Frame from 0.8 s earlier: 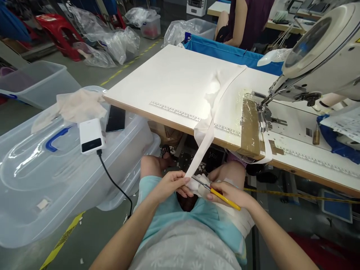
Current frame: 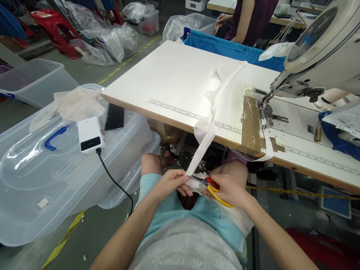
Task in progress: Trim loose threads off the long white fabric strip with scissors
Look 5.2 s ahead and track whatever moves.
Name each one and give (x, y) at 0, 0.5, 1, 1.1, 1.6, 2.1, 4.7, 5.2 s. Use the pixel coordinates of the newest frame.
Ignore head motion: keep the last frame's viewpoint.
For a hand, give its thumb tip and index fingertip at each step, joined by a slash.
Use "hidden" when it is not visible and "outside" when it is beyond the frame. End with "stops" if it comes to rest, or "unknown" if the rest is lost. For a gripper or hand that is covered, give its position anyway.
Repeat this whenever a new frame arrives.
scissors with yellow and red handles: (211, 188) (218, 191) (225, 195) (221, 194) (218, 186) (212, 187) hidden (209, 186)
long white fabric strip: (208, 129) (209, 121) (193, 125) (176, 117) (173, 122) (174, 126) (198, 118) (199, 119)
left hand: (193, 177)/(190, 183) (186, 158)/(183, 152) (170, 163)/(167, 166) (165, 170)/(163, 172) (190, 170)/(187, 177) (191, 174)/(187, 182) (183, 172)/(182, 178) (183, 174)/(183, 179)
right hand: (201, 189)/(216, 188) (206, 189)/(221, 192) (212, 193)/(222, 198) (210, 193)/(218, 197) (207, 190)/(218, 193) (201, 195)/(214, 191) unknown

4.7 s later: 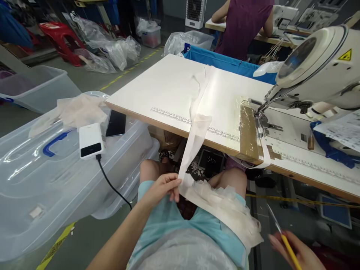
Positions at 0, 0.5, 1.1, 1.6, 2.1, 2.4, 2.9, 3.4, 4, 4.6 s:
scissors with yellow and red handles: hidden (210, 194) (205, 190) (203, 189) (208, 200) (213, 202) (213, 200) (214, 199) (210, 197) (207, 198)
long white fabric strip: (199, 126) (201, 127) (200, 128) (201, 126) (202, 121) (199, 122) (168, 125) (173, 125) stops
left hand: (184, 179)/(182, 185) (185, 181)/(183, 186) (183, 179)/(183, 186) (183, 180)/(182, 187) (176, 155)/(172, 146) (180, 151)/(179, 156) (152, 200)/(158, 197) (191, 180)/(189, 186) (190, 181)/(187, 188) (189, 184)/(186, 191)

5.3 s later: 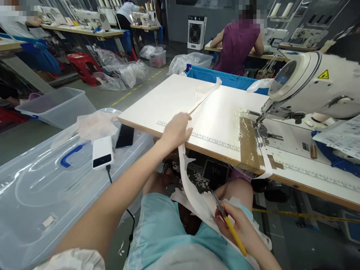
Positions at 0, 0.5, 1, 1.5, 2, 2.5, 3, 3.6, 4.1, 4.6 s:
scissors with yellow and red handles: (226, 219) (256, 237) (290, 258) (211, 209) (207, 206) (204, 206) (216, 220) (222, 217) (226, 219) (224, 213)
long white fabric strip: (183, 143) (190, 127) (189, 142) (189, 143) (190, 143) (191, 142) (193, 137) (194, 135) (191, 139) (182, 139)
left hand: (191, 130)/(191, 125) (191, 117)/(192, 124) (183, 193)/(181, 200) (184, 197)/(183, 203) (184, 196)/(183, 204) (185, 197)/(182, 206) (191, 179)/(197, 174) (199, 169)/(202, 167) (190, 176)/(193, 179) (196, 192)/(194, 193)

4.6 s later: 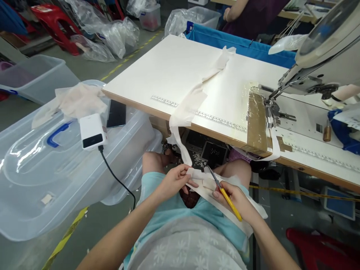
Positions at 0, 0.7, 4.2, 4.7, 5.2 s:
scissors with yellow and red handles: (223, 192) (213, 188) hidden (215, 187) (213, 188)
long white fabric strip: (181, 116) (179, 116) (218, 121) (216, 122) (219, 124)
left hand: (195, 172)/(194, 173) (191, 176)/(189, 183) (194, 172)/(190, 176) (192, 174)/(190, 179) (191, 173)/(189, 180)
right hand: (212, 191)/(221, 196) (201, 192)/(217, 189) unknown

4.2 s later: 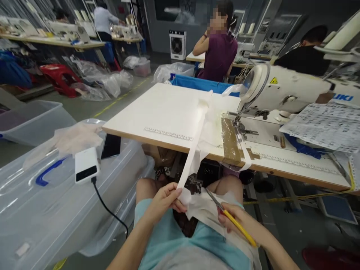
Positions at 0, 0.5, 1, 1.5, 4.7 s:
long white fabric strip: (198, 143) (198, 144) (200, 145) (200, 142) (175, 149)
left hand: (183, 188)/(182, 195) (183, 192)/(183, 199) (182, 191)/(182, 200) (185, 192)/(183, 202) (166, 184)/(169, 175)

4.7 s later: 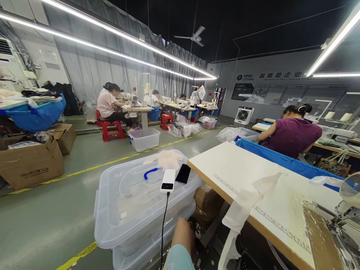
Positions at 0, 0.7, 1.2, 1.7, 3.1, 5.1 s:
long white fabric strip: (241, 208) (239, 208) (243, 209) (241, 211) (242, 210) (253, 221)
left hand: (224, 243)/(225, 234) (225, 242)/(225, 236) outside outside outside (246, 226)/(239, 228)

